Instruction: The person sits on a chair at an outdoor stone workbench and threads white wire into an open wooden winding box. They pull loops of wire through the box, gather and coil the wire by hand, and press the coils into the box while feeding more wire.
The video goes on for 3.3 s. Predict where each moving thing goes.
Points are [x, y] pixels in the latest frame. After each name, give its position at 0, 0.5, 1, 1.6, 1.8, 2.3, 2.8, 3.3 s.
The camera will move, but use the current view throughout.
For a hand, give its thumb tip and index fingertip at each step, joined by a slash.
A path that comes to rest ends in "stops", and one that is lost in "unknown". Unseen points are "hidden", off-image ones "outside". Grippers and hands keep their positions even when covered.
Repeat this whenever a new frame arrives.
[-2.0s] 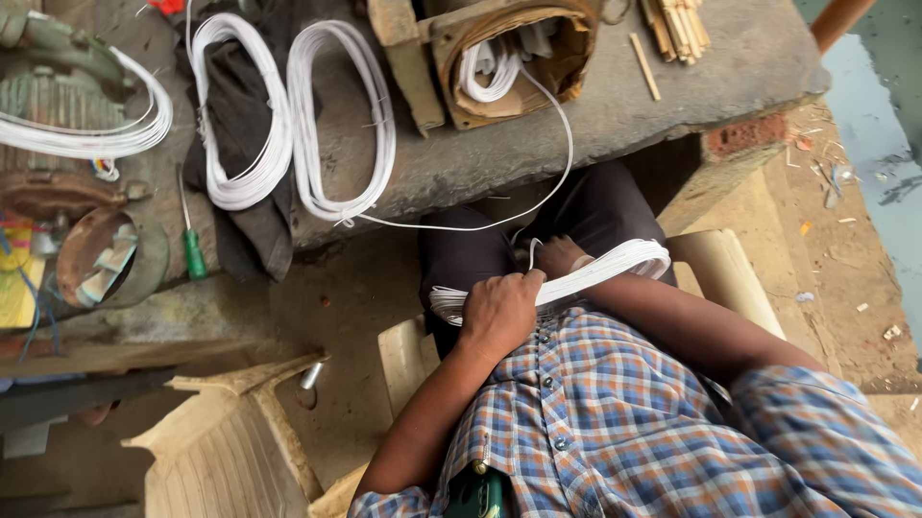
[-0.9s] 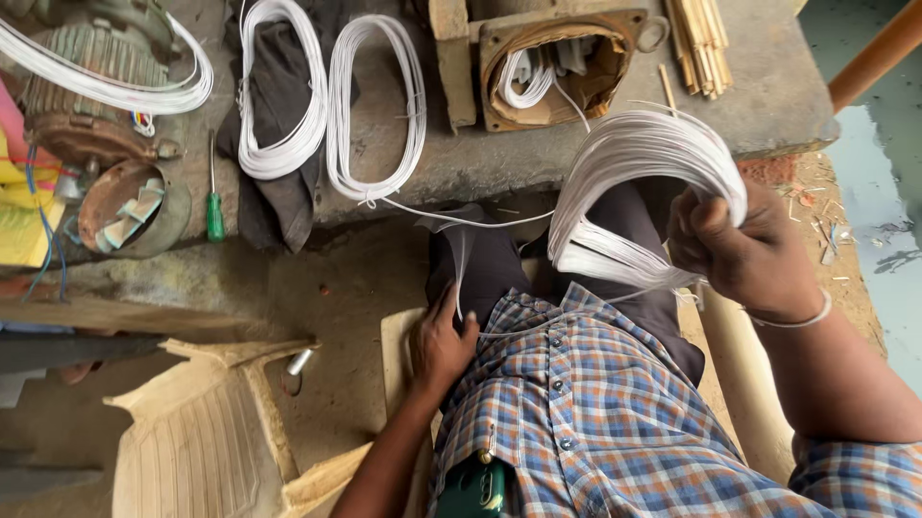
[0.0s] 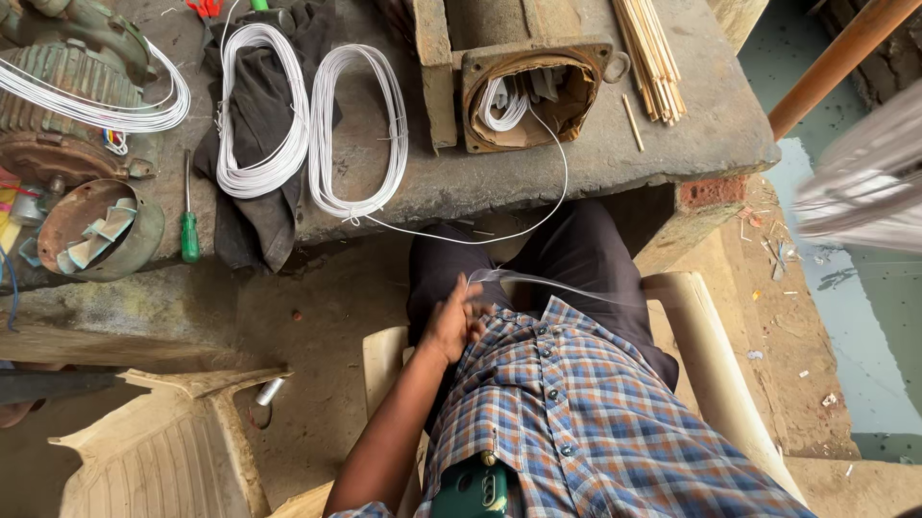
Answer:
thick bundle of white wire coils: [864, 180] [695, 273] [470, 281] [453, 300] [429, 298] [408, 333] [410, 349] [473, 324]
thin white wire coil: hidden hidden hidden hidden [476, 296] [590, 324] [569, 351] [555, 406]
left hand: [457, 283]/[479, 294] [557, 332]/[529, 256] [436, 296]/[439, 319] [421, 294]/[437, 285] [407, 292]/[419, 274] [343, 366]/[399, 354] [324, 383]/[374, 391] [459, 362]/[472, 362]
right hand: [893, 199]/[853, 197] [690, 294]/[690, 243] [522, 202]/[511, 170] [480, 282]/[463, 260] [500, 282]/[478, 255] [525, 306]/[512, 250] [496, 303]/[486, 279] [508, 374]/[496, 356]

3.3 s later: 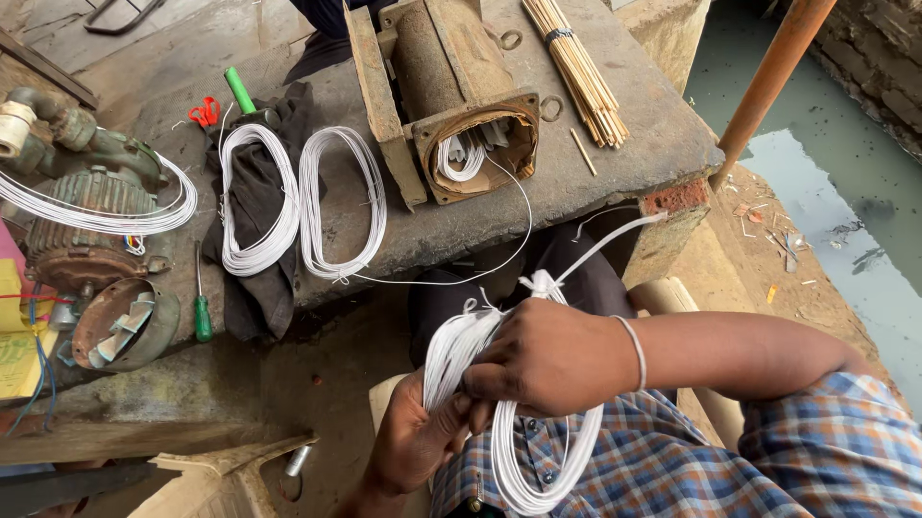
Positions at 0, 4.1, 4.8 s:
thick bundle of white wire coils: [461, 357] [322, 204] [317, 217]
thin white wire coil: [545, 424] [756, 316] [760, 352]
left hand: [454, 396]/[470, 395] [364, 286]/[347, 274] [420, 321]/[399, 262]
right hand: [497, 400]/[482, 383] outside/[905, 339] outside

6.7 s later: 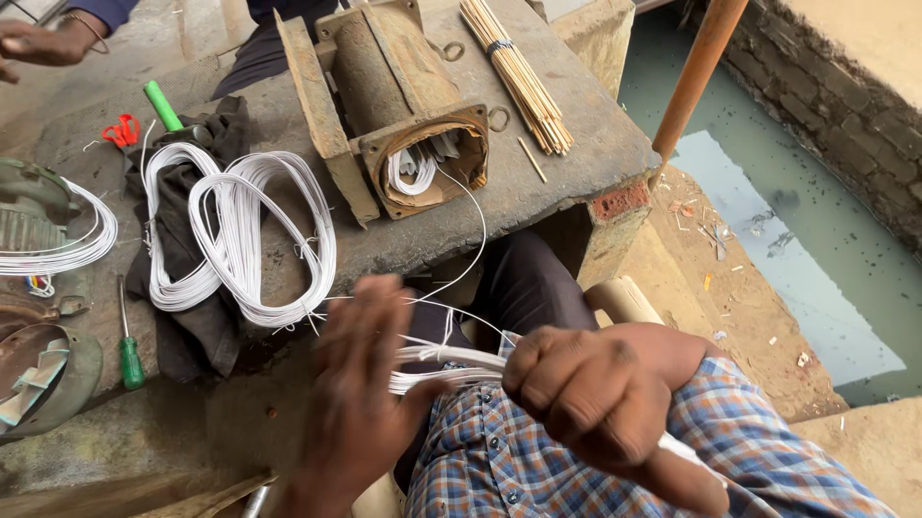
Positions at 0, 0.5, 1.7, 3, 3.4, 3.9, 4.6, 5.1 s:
thin white wire coil: [483, 367] [451, 381] [460, 369] [496, 189] [509, 265] [401, 331] [410, 298] [480, 283]
left hand: [434, 379]/[385, 306] [409, 401]/[389, 396] [389, 399]/[370, 394] [497, 81]/[462, 35] [495, 283]/[497, 268] [316, 385]/[275, 282] [224, 306]/[251, 231] [469, 244]/[440, 219]
right hand: [737, 488]/[609, 435] [575, 379]/[553, 346] [584, 367]/[586, 368] [572, 32]/[546, 60] [510, 204]/[505, 133] [538, 390]/[490, 257] [500, 339]/[491, 254] [513, 230]/[492, 230]

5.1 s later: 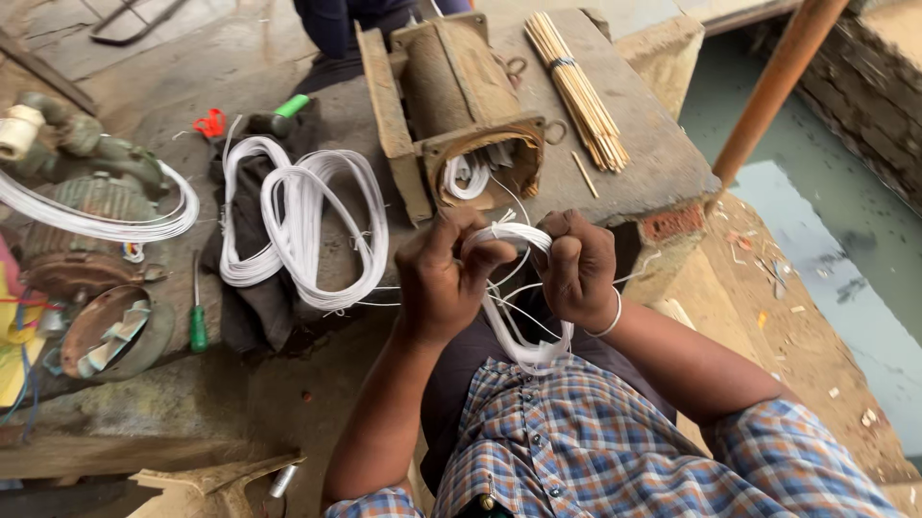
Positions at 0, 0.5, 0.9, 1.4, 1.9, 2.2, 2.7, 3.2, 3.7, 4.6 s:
thin white wire coil: [521, 288] [512, 290] [479, 288] [440, 285] [441, 281] [444, 283] [514, 309] [522, 312] [511, 273] [529, 227]
left hand: [515, 249]/[489, 223] [490, 244]/[484, 245] [430, 258]/[435, 260] [365, 260]/[378, 264] [349, 253]/[366, 260] [354, 256]/[367, 253] [497, 280]/[498, 269] [476, 304]/[508, 323] [481, 261]/[488, 255] [480, 280]/[478, 258]
right hand: [559, 239]/[537, 238] [517, 241]/[511, 251] [480, 250]/[493, 263] [465, 269]/[489, 278] [495, 275]/[513, 285] [507, 279]/[523, 294] [517, 280]/[509, 266] [526, 267]/[523, 254] [524, 219]/[525, 228] [560, 142]/[556, 167]

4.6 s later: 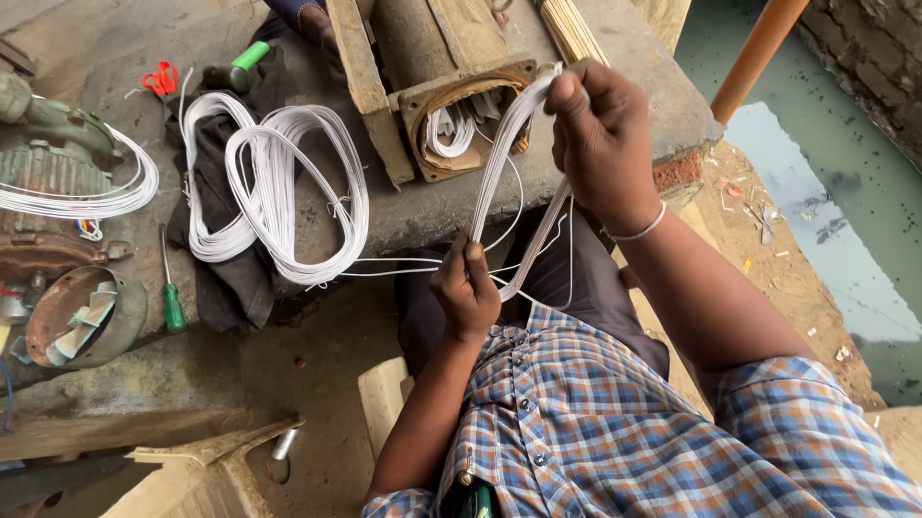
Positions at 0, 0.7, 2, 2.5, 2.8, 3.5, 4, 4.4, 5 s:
thin white wire coil: [521, 187] [517, 325] [499, 316] [505, 336] [508, 343] [508, 334] [475, 317] [470, 304] [481, 300]
left hand: [471, 244]/[468, 221] [497, 355]/[549, 345] [475, 333]/[479, 308] [476, 366]/[477, 360] [465, 371]/[491, 366] [474, 367]/[488, 333] [443, 345]/[466, 329] [391, 331]/[428, 315] [428, 322]/[459, 309]
right hand: [556, 90]/[551, 119] [538, 321]/[513, 292] [546, 292]/[529, 275] [557, 319]/[552, 321] [568, 340]/[553, 357] [557, 321]/[523, 317] [531, 288]/[522, 300] [531, 289]/[526, 304] [568, 291]/[540, 227]

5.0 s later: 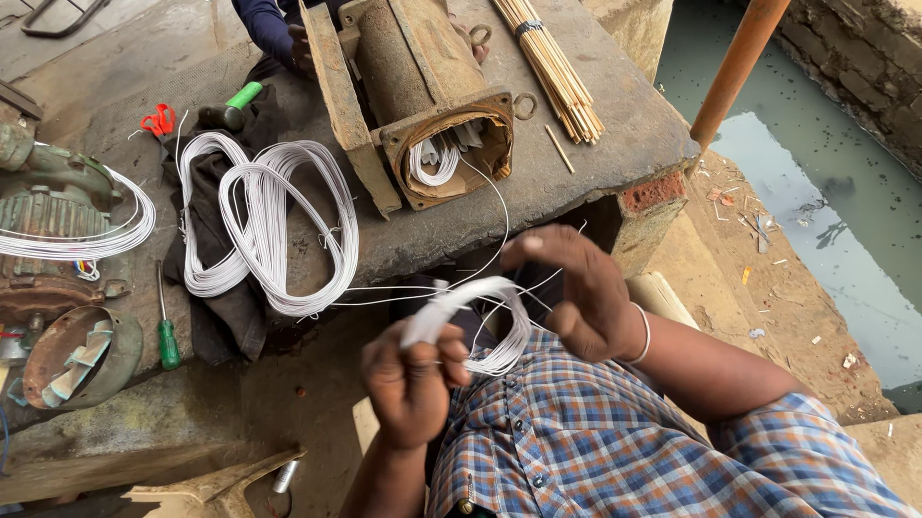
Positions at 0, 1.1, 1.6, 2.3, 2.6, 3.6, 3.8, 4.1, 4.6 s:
thin white wire coil: [468, 325] [499, 360] [518, 399] [537, 386] [518, 380] [447, 337] [448, 319] [458, 286] [492, 275]
left hand: [415, 350]/[448, 335] [462, 389]/[498, 369] [487, 430]/[513, 406] [510, 424]/[531, 401] [486, 416]/[508, 381] [369, 355]/[401, 339] [344, 308]/[381, 306] [327, 240]/[366, 236] [378, 187]/[418, 191]
right hand: [550, 315]/[521, 252] [547, 344]/[543, 343] [560, 395]/[559, 392] [575, 371]/[562, 359] [557, 363]/[568, 355] [518, 327]/[515, 341] [545, 305]/[502, 305] [503, 272]/[490, 254] [502, 255]/[482, 205]

